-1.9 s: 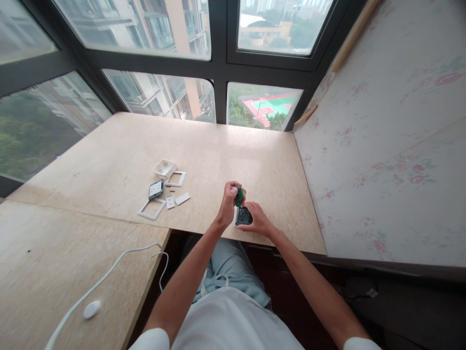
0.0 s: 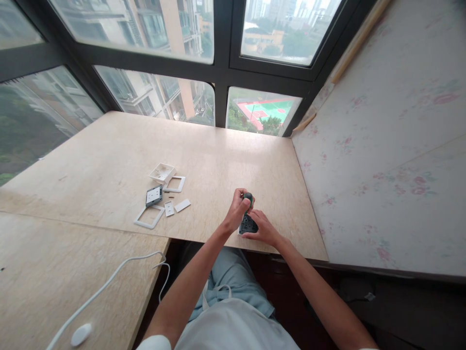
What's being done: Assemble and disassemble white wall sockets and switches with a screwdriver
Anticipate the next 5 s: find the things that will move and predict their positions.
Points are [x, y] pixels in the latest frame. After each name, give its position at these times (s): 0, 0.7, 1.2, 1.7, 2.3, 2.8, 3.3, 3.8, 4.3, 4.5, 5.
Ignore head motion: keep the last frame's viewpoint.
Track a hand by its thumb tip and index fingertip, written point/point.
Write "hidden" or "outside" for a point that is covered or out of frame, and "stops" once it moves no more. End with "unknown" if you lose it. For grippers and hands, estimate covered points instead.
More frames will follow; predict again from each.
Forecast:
left hand: [248, 198]/[250, 197] [253, 198]/[251, 199] [258, 202]/[252, 199] [255, 203]/[255, 198] [255, 201]/[255, 196] [244, 198]/[257, 198] [258, 208]/[255, 197] [258, 207]/[247, 196] [252, 204]/[244, 196] [257, 207]/[247, 201] [244, 199]/[254, 198]
right hand: [243, 237]/[243, 215] [244, 239]/[250, 209] [250, 238]/[257, 211] stops

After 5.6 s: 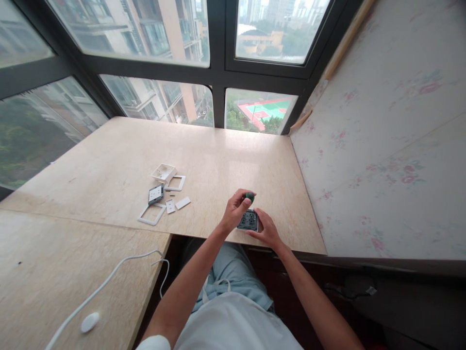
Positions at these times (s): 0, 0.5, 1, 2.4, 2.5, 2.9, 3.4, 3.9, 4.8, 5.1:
green-handled screwdriver: [248, 199] [243, 199] [243, 198] [218, 196] [213, 196] [226, 205] [228, 213] [225, 210] [223, 199] [234, 196]
left hand: [251, 199]/[255, 197] [237, 187]/[248, 194] [244, 196]/[249, 195] [210, 174]/[224, 193] [206, 178]/[222, 192] [239, 204]/[235, 205] [238, 215]/[236, 213] [239, 221]/[236, 217] [228, 198]/[238, 199] [226, 197]/[236, 190]
right hand: [247, 231]/[254, 208] [247, 231]/[254, 208] [248, 231]/[254, 208] [248, 231]/[254, 208] [248, 231]/[253, 207] [239, 232]/[238, 206] [245, 232]/[243, 210] [245, 228]/[243, 208] [237, 205]/[233, 186] [244, 198]/[238, 189]

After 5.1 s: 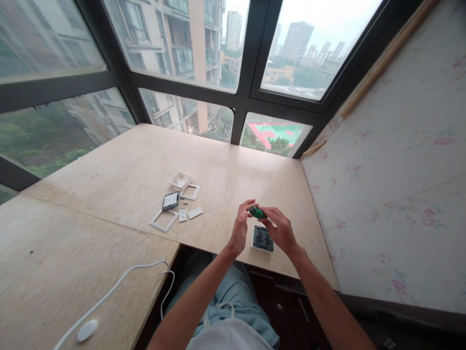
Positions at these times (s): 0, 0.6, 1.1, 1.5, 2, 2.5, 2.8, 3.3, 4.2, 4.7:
green-handled screwdriver: [261, 215] [282, 215] [283, 218] stops
white rocker plate: [195, 213] [195, 213] [195, 213] [197, 212] [203, 208] [246, 234] [253, 241] [277, 229] [268, 241] [263, 242]
left hand: [245, 213]/[255, 208] [203, 223]/[205, 220] [195, 221]/[196, 211] [196, 216]/[195, 206] [205, 212]/[197, 204] [242, 238]/[245, 223] [250, 246]/[255, 226] [252, 241]/[245, 216] [253, 249]/[252, 221] [255, 254]/[255, 225]
right hand: [262, 217]/[256, 207] [281, 216]/[278, 213] [281, 219]/[279, 212] [288, 223]/[287, 215] [282, 226]/[282, 218] [253, 241]/[248, 225] [256, 246]/[250, 235] [276, 235]/[278, 226] [269, 241]/[267, 236] [263, 241]/[260, 235]

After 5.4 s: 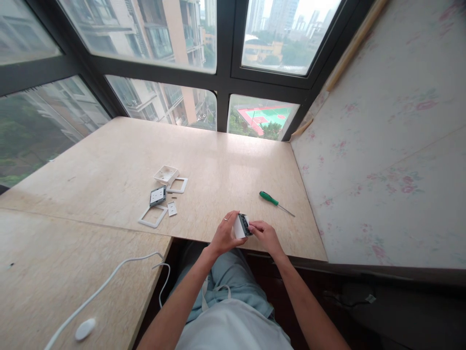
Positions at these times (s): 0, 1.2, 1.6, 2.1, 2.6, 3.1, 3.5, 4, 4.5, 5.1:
white rocker plate: [172, 209] [172, 209] [172, 209] [172, 209] [172, 209] [170, 210] [172, 209] [179, 206] [204, 206] [212, 215]
left hand: [245, 237]/[241, 212] [236, 239]/[228, 216] [237, 239]/[233, 213] [240, 237]/[238, 210] [219, 226]/[214, 209] [170, 214]/[166, 209] [178, 213]/[170, 208] [176, 209]/[176, 207] [201, 208]/[197, 201] [212, 204]/[213, 206]
right hand: [249, 226]/[247, 224] [237, 236]/[237, 224] [242, 232]/[241, 218] [246, 229]/[248, 214] [250, 233]/[249, 219] [250, 236]/[252, 219] [247, 233]/[257, 208] stops

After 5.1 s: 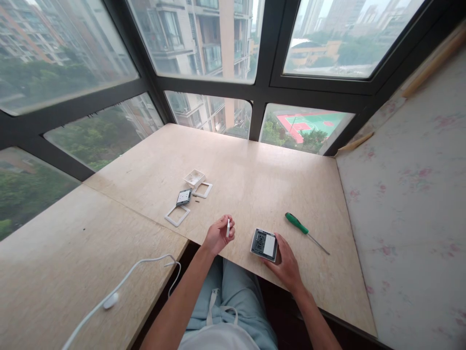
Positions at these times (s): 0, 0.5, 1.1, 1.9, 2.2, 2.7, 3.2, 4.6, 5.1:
white rocker plate: [269, 245] [269, 246] [268, 239] [259, 238] [259, 239] [262, 234] [267, 235] [270, 251] [269, 248]
white rocker plate: [228, 228] [238, 233] [249, 228] [252, 236] [255, 240] [259, 236] [262, 237] [261, 245] [260, 244]
left hand: [230, 217]/[230, 220] [238, 226]/[242, 224] [253, 230]/[250, 221] [255, 231]/[254, 226] [257, 234]/[256, 229] [262, 237]/[260, 228] [271, 245]/[261, 225] [261, 243]/[255, 231] [262, 244]/[256, 232]
right hand: [264, 256]/[276, 233] [265, 258]/[277, 234] [267, 253]/[281, 227] [260, 251]/[266, 225] [259, 252]/[263, 225] [260, 250]/[271, 226] [264, 251]/[277, 236] [263, 270]/[281, 238] [264, 264]/[279, 234]

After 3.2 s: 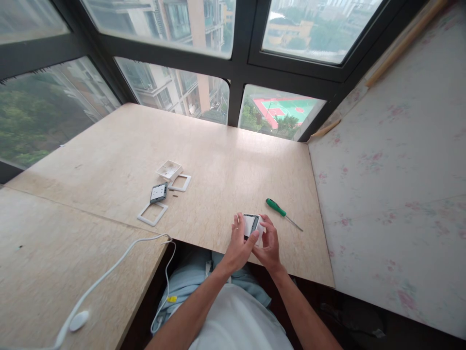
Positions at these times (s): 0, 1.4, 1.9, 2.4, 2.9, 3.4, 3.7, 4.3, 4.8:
dark switch module in white box: [252, 227] [249, 238] [248, 235] [247, 235] [247, 234] [247, 233] [250, 237] [249, 239] [246, 239]
white rocker plate: [250, 224] [254, 239] [253, 235] [252, 235] [252, 233] [252, 232] [254, 240] [253, 242] [251, 238]
white rocker plate: [246, 226] [245, 235] [243, 233] [244, 233] [243, 232] [244, 231] [246, 239] [245, 241] [242, 239]
left hand: [255, 233]/[245, 215] [245, 234]/[238, 221] [246, 233]/[239, 221] [247, 238]/[237, 221] [247, 240]/[238, 221] [248, 239]/[238, 220] [247, 233]/[240, 218] [248, 231]/[243, 222] [246, 230]/[242, 225]
right hand: [248, 240]/[260, 224] [249, 257]/[264, 225] [249, 251]/[261, 221] [254, 239]/[258, 221] [251, 237]/[254, 223] [251, 239]/[255, 223] [259, 233]/[259, 223] [257, 233]/[258, 225] [251, 240]/[256, 223]

